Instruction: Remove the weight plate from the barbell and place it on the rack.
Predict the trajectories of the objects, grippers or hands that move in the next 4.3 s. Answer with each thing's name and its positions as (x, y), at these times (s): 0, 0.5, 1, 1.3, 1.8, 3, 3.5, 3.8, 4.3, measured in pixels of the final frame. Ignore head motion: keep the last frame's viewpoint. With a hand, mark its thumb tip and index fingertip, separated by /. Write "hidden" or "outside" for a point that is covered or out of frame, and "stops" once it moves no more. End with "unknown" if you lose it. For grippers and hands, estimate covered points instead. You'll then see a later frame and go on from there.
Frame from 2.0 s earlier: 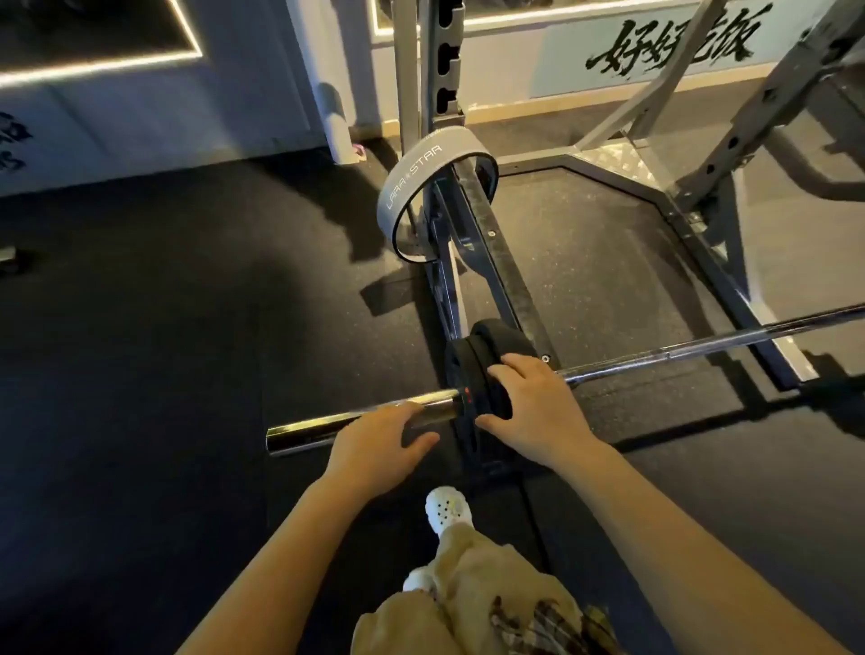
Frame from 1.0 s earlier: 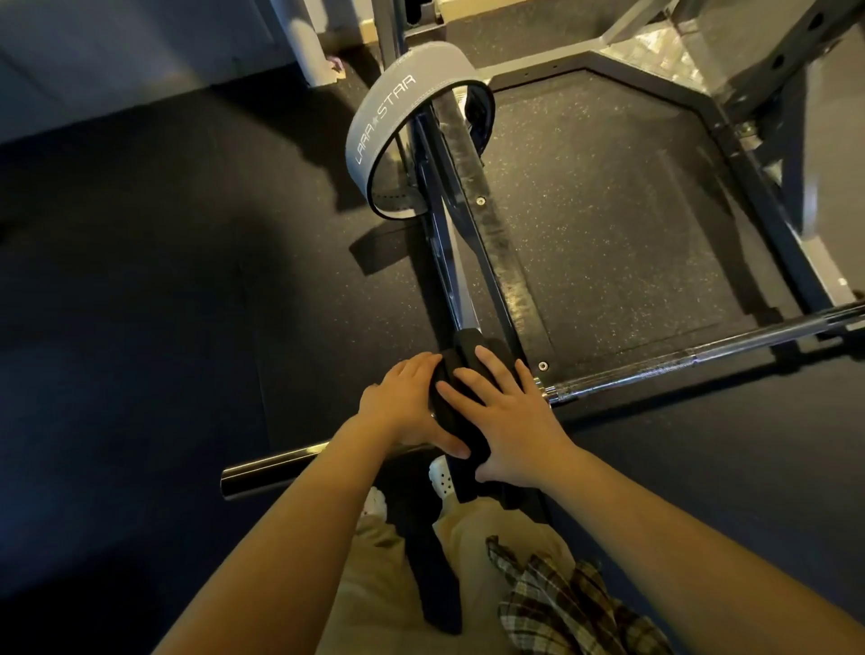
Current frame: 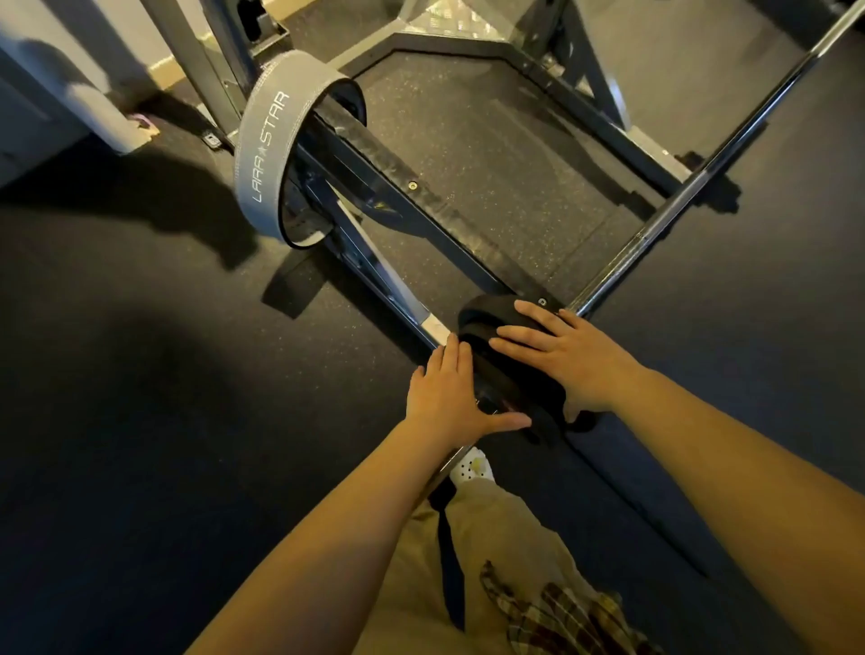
small black 2.5 kg weight plate: (496, 393) (501, 391) (503, 387) (524, 416) (506, 403) (516, 411) (500, 408) (496, 423) (487, 413)
left hand: (528, 413)/(466, 335) (528, 368)/(466, 334) (534, 397)/(474, 337) (560, 443)/(503, 377) (518, 377)/(456, 337) (553, 433)/(504, 375) (498, 388)/(439, 351) (415, 504)/(385, 476) (408, 495)/(389, 478)
right hand: (557, 418)/(492, 328) (560, 414)/(494, 327) (561, 414)/(492, 330) (559, 417)/(495, 335) (560, 416)/(496, 334) (559, 417)/(494, 335) (559, 416)/(493, 337) (473, 394)/(468, 342) (451, 383)/(445, 352)

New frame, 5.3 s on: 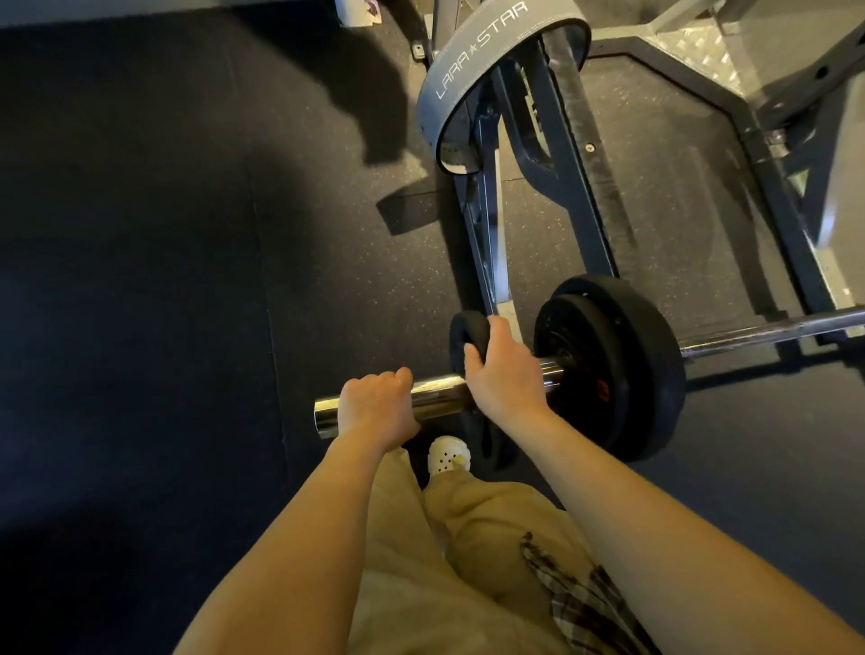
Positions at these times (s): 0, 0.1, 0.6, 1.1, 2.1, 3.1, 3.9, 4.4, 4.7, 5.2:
small black 2.5 kg weight plate: (480, 392) (479, 391) (482, 391) (472, 386) (464, 386) (452, 397) (430, 404) (427, 405) (426, 403) (396, 406)
left hand: (417, 408)/(409, 380) (418, 406)/(410, 380) (422, 399)/(413, 380) (406, 419)/(406, 371) (336, 424)/(334, 395) (338, 420)/(336, 391) stops
right hand: (465, 340)/(483, 315) (458, 324)/(473, 308) (457, 319)/(465, 297) (464, 416)/(480, 344) (445, 356)/(469, 310) (416, 318)/(434, 337) (426, 461)/(440, 404) (400, 326)/(416, 343) (386, 355)/(401, 342) (375, 472)/(405, 388)

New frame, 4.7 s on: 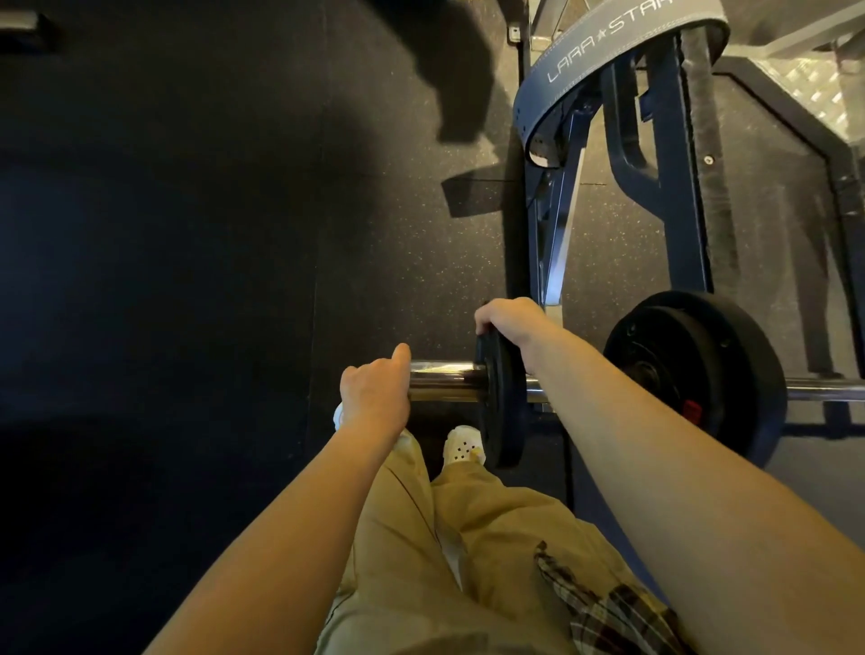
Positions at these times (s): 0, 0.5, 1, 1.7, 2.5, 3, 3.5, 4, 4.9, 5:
small black 2.5 kg weight plate: (500, 386) (477, 382) (466, 390) (438, 375) (415, 372) (395, 382) (382, 375) (336, 381) outside outside
left hand: (400, 385)/(404, 347) (401, 384)/(405, 351) (402, 390)/(404, 354) (396, 405)/(393, 333) (321, 412)/(331, 393) (311, 415)/(320, 398) (303, 430)/(308, 418) (285, 367)/(287, 374) outside outside
right hand: (471, 329)/(482, 320) (444, 443)/(489, 367) (444, 327)/(453, 323) (419, 426)/(447, 374) (413, 400)/(426, 399) (394, 330)/(414, 336) (386, 381)/(404, 382) (334, 367)/(353, 366) outside outside

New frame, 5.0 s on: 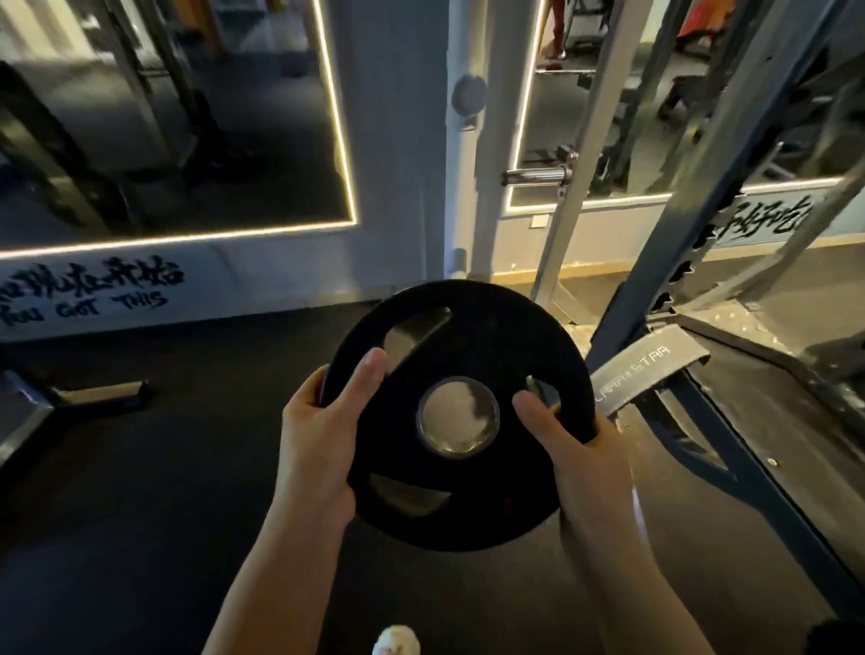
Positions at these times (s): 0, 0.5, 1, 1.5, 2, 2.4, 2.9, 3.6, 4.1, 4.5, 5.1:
small black 2.5 kg weight plate: (457, 416) (403, 226) (476, 64) outside outside outside outside outside outside outside outside
left hand: (384, 357)/(383, 355) (334, 182)/(343, 195) (433, 8)/(431, 37) outside outside outside outside outside outside outside outside
right hand: (521, 412)/(524, 410) (506, 177)/(484, 222) (558, 36)/(518, 96) outside outside outside outside outside outside outside outside

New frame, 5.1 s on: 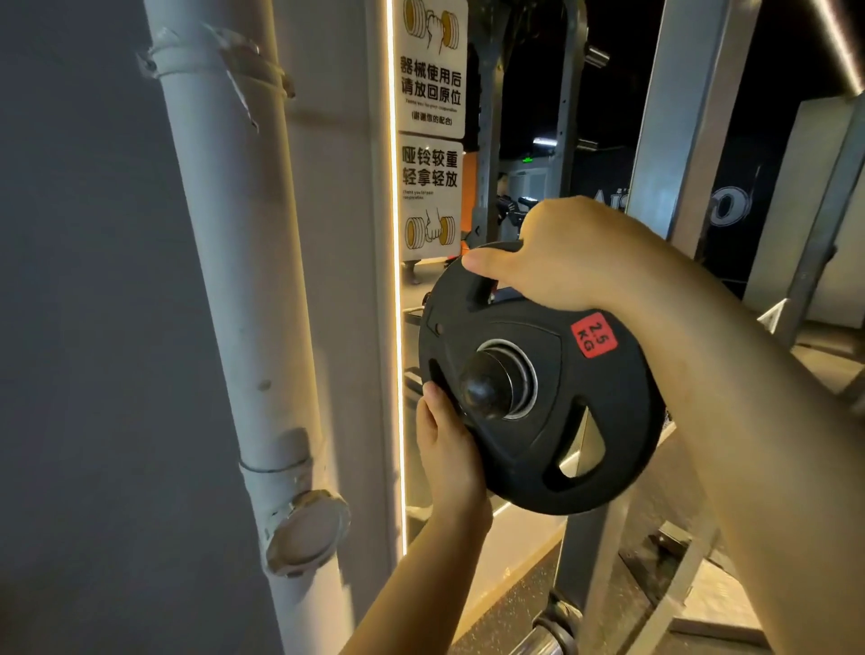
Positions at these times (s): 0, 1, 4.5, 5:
small black 2.5 kg weight plate: (520, 378) (528, 377) (599, 343) (616, 332)
left hand: (435, 383)/(463, 375) (445, 367)/(469, 363) (515, 273)/(523, 291) unknown
right hand: (461, 247)/(541, 258) (479, 251)/(549, 275) (631, 274)/(651, 294) (613, 247)/(649, 276)

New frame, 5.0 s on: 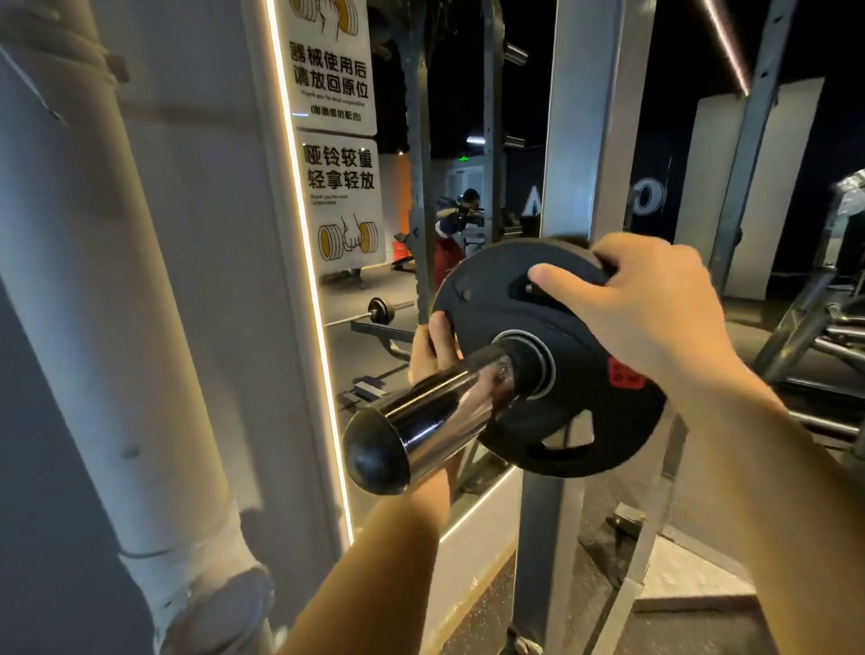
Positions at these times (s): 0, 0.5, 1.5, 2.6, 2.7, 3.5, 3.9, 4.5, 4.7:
small black 2.5 kg weight plate: (541, 359) (548, 356) (560, 362) (537, 404) (537, 404) hidden hidden hidden hidden
right hand: (529, 257)/(574, 286) (560, 266)/(597, 300) (604, 389)/(616, 401) unknown

